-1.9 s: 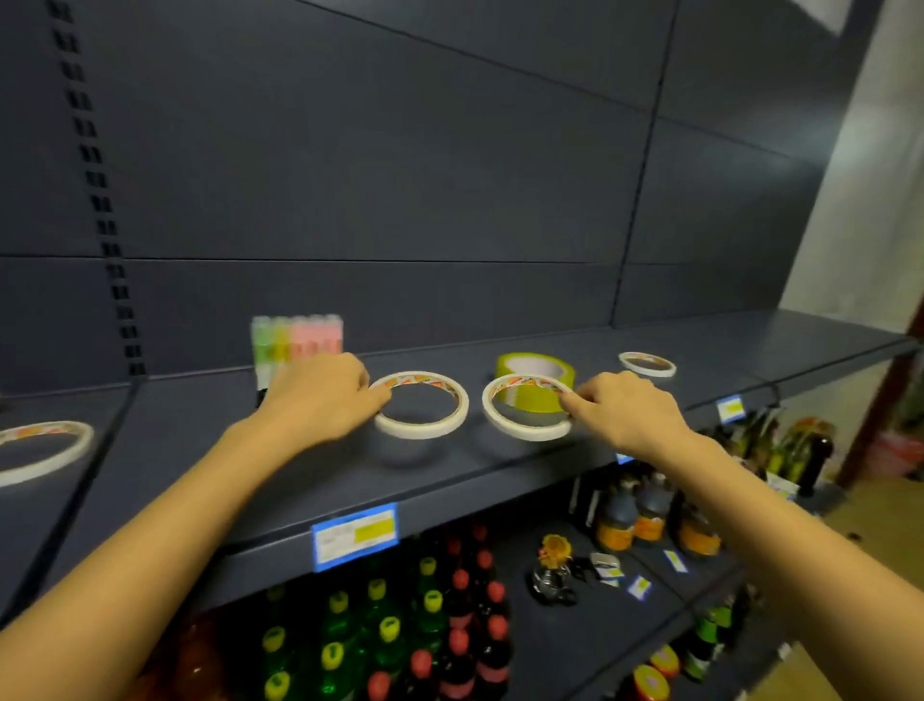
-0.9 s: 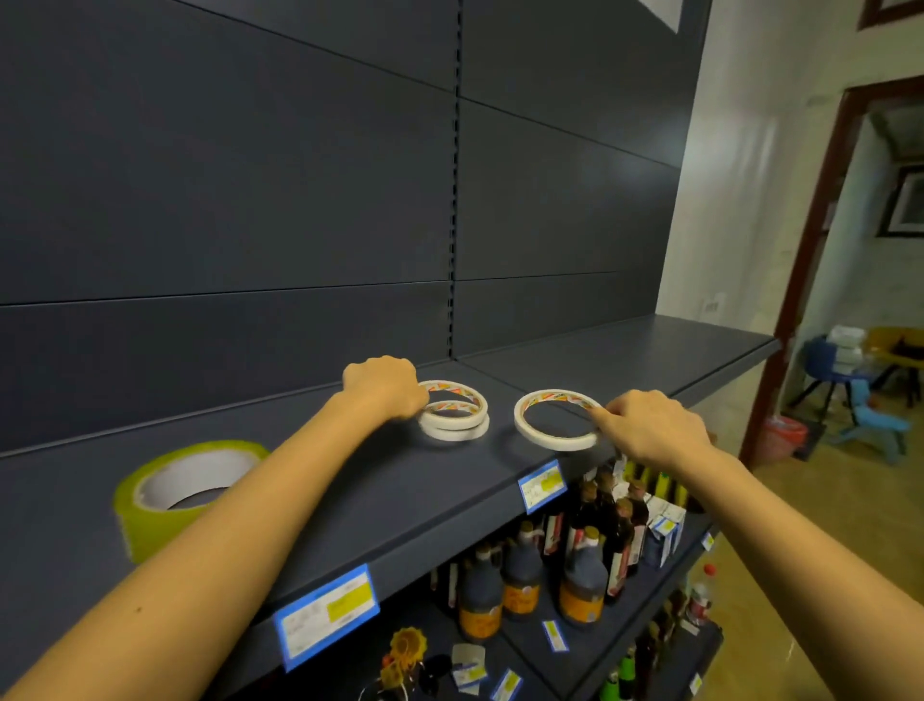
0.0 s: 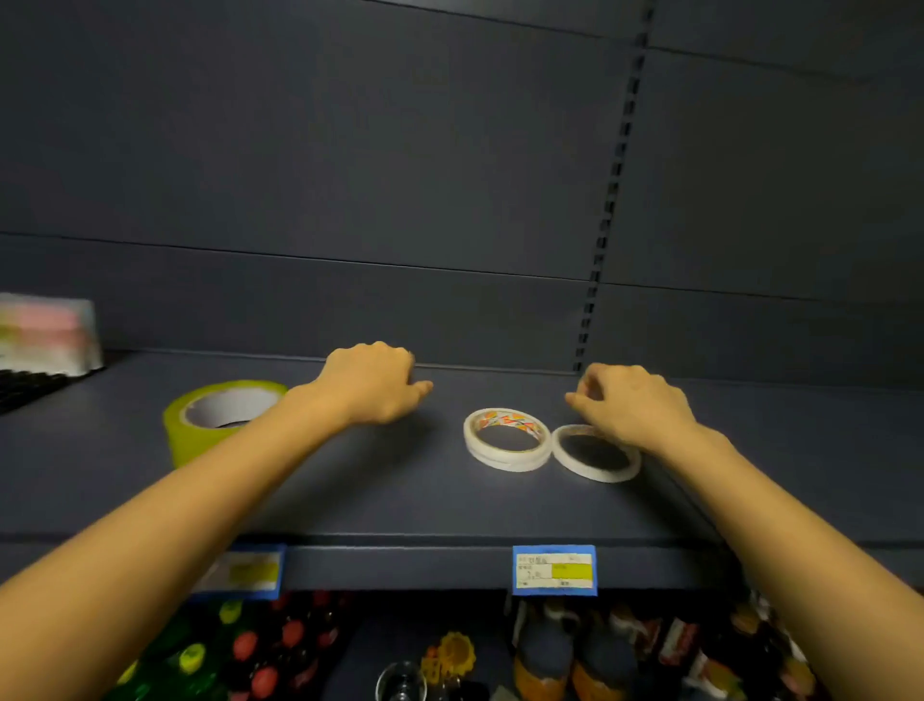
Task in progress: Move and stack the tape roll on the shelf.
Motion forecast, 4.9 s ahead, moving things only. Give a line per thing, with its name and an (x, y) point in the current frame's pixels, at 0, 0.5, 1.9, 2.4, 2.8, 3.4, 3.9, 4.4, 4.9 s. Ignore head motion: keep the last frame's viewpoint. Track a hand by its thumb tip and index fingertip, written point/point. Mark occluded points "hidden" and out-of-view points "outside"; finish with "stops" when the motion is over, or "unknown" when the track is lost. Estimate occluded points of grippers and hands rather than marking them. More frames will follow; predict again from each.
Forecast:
thin white tape roll: hidden hidden outside outside outside outside outside outside (254, 474)
thin white tape roll: hidden hidden outside outside outside outside outside outside (371, 633)
left hand: (432, 373)/(401, 377) outside outside outside outside outside outside outside (266, 420)/(205, 434)
right hand: (569, 386)/(581, 392) (153, 448)/(162, 448) outside outside outside outside outside outside (403, 651)/outside

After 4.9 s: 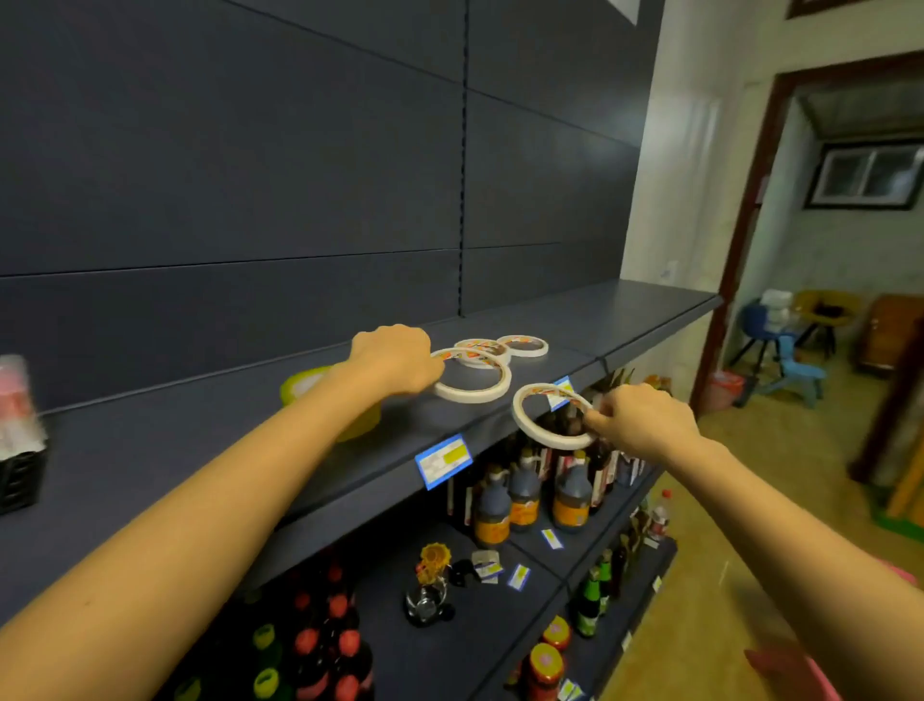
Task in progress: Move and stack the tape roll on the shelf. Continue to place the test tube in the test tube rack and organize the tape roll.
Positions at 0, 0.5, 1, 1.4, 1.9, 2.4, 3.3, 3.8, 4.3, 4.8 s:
thin white tape roll: (468, 374) (486, 339) stops
thin white tape roll: (554, 416) (566, 354) (527, 333) stops
left hand: (438, 352)/(411, 372) (466, 325)/(453, 331) (461, 322)/(437, 333) (401, 307)/(373, 318) outside unknown
right hand: (581, 403)/(609, 428) (585, 346)/(606, 366) (542, 324)/(553, 331) (478, 291)/(482, 293) (228, 446)/(212, 442) unknown

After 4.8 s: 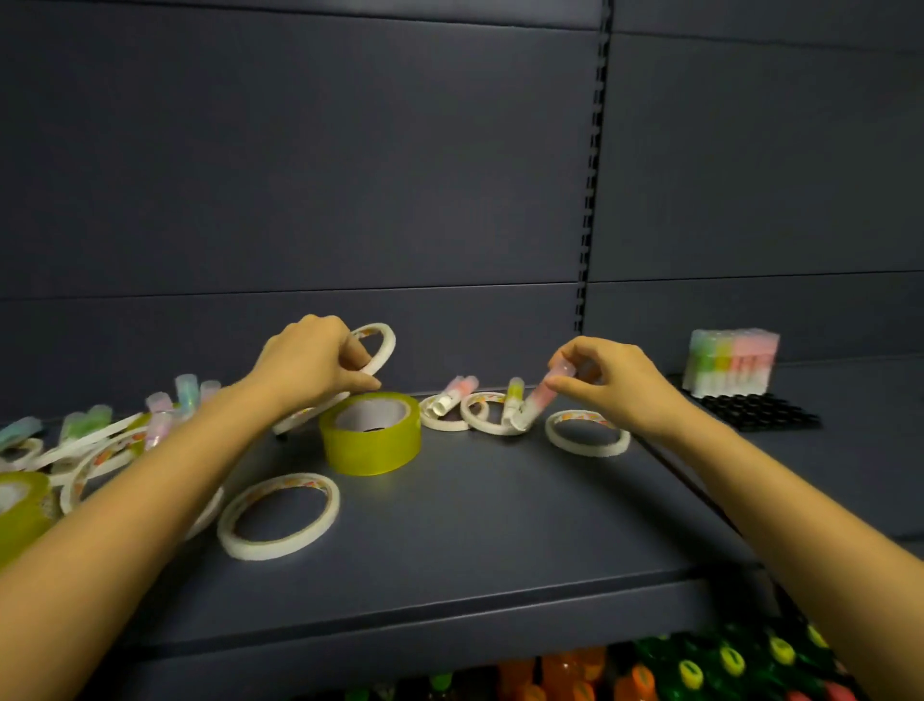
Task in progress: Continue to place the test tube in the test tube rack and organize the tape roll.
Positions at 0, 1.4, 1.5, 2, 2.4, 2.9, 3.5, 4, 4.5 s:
thin white tape roll: (364, 351) (717, 372) (707, 371) (714, 354) (737, 341) outside outside outside outside
pink test tube: (540, 396) (841, 361) (805, 356) (771, 354) (778, 356) (855, 350) hidden hidden hidden
left hand: (382, 378)/(374, 369) (744, 396)/(720, 383) (729, 392)/(708, 381) (728, 373)/(720, 360) (747, 366)/(737, 356) outside outside outside outside
right hand: (544, 379)/(547, 371) (797, 351)/(804, 334) (763, 346)/(765, 330) (730, 345)/(727, 335) (736, 342)/(713, 331) outside outside outside outside

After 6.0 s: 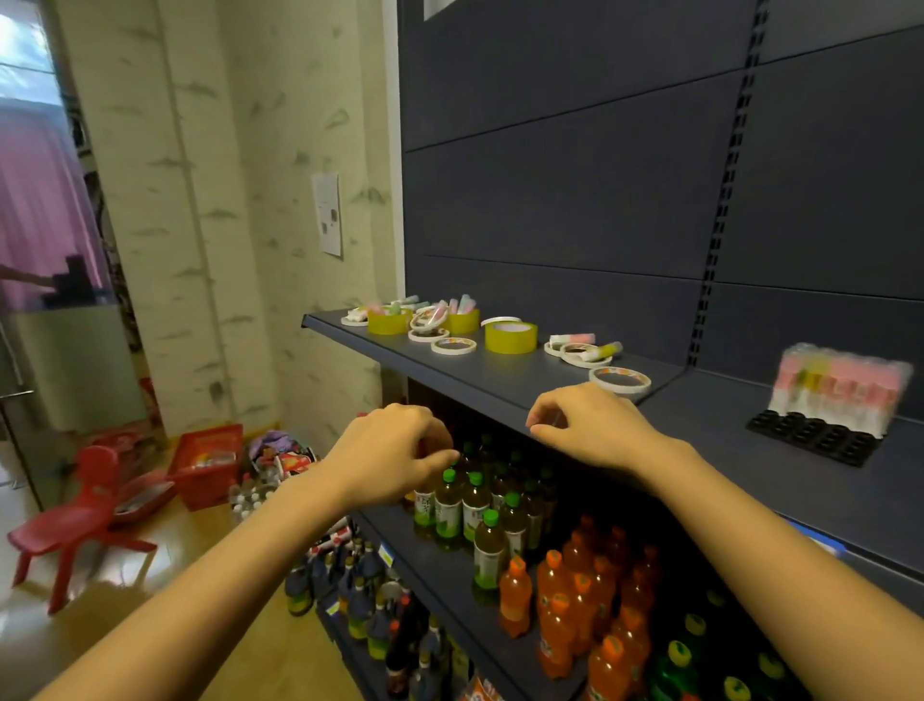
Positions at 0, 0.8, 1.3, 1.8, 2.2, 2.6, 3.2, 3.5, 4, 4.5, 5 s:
thin white tape roll: (429, 319) (429, 319) (429, 319) (427, 318) (440, 311) (524, 326) (658, 383) (690, 367) (713, 352) (812, 348) outside
pale pink test tube: (436, 315) (436, 315) (435, 314) (432, 300) (481, 307) (573, 340) (779, 407) (801, 382) stops
left hand: (463, 445)/(459, 435) (397, 343)/(394, 347) (393, 326)/(395, 329) (416, 322)/(424, 318) (434, 307)/(439, 305) (499, 342)/(494, 333) (651, 378)/(665, 378) (679, 363)/(686, 367) (687, 370)/(685, 362) (785, 369)/(778, 362) outside
right hand: (528, 423)/(524, 424) (450, 334)/(453, 338) (427, 293)/(443, 293) (427, 279)/(433, 279) (476, 287)/(482, 286) (568, 316)/(579, 312) (786, 383)/(799, 373) (805, 358)/(819, 345) (800, 359)/(809, 351) (911, 395)/outside outside

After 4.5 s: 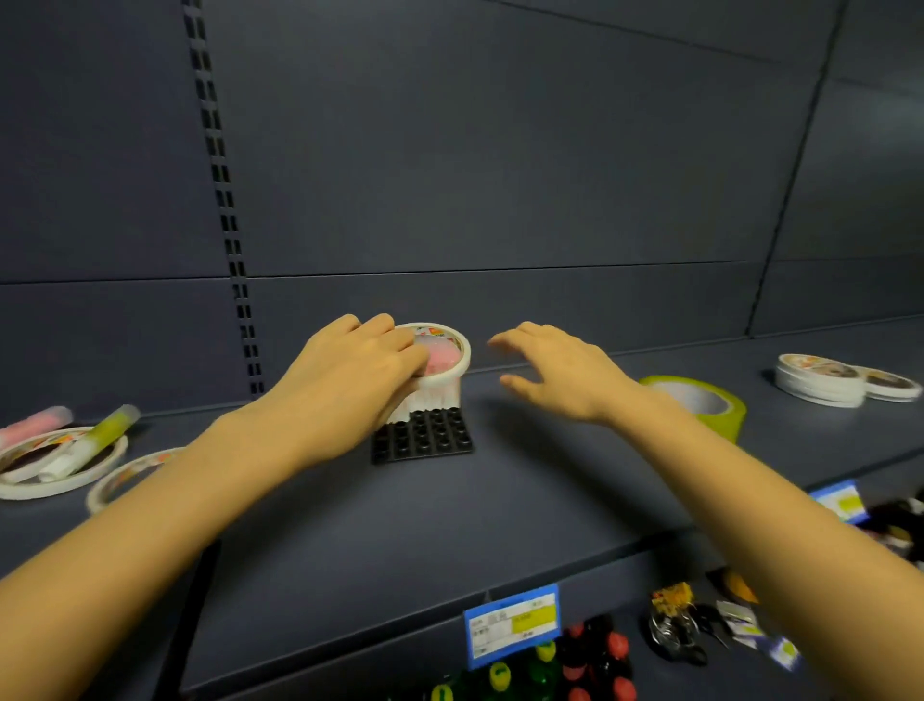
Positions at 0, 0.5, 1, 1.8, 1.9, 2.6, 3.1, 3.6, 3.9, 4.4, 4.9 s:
thin white tape roll: (430, 354) (735, 361) outside (894, 375) (905, 373) (891, 377) stops
left hand: (404, 383)/(400, 380) (724, 383)/(722, 383) outside outside/(904, 363) outside/(906, 348) (895, 533)/(837, 513) outside outside outside outside outside/(2, 458)
right hand: (498, 369)/(487, 331) (861, 400)/(837, 375) outside outside outside (902, 448)/(871, 452) (755, 651)/(703, 654) (400, 677)/(371, 678) (207, 538)/(201, 545) (152, 432)/(170, 433) (91, 404)/(146, 424)

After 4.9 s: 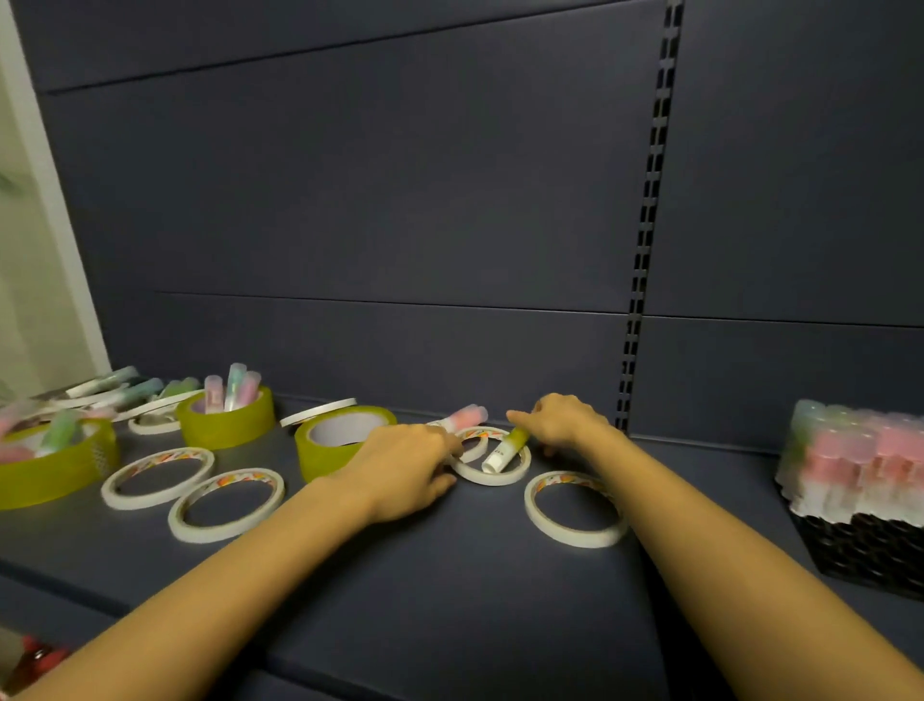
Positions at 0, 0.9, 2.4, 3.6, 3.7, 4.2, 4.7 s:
thin white tape roll: (488, 454) (630, 461) outside hidden hidden hidden hidden
yellow-green test tube: (507, 449) (875, 468) hidden hidden hidden hidden hidden
left hand: (461, 464)/(468, 446) (636, 475)/(625, 469) outside unknown
right hand: (505, 411)/(531, 436) (887, 416)/(913, 403) outside unknown

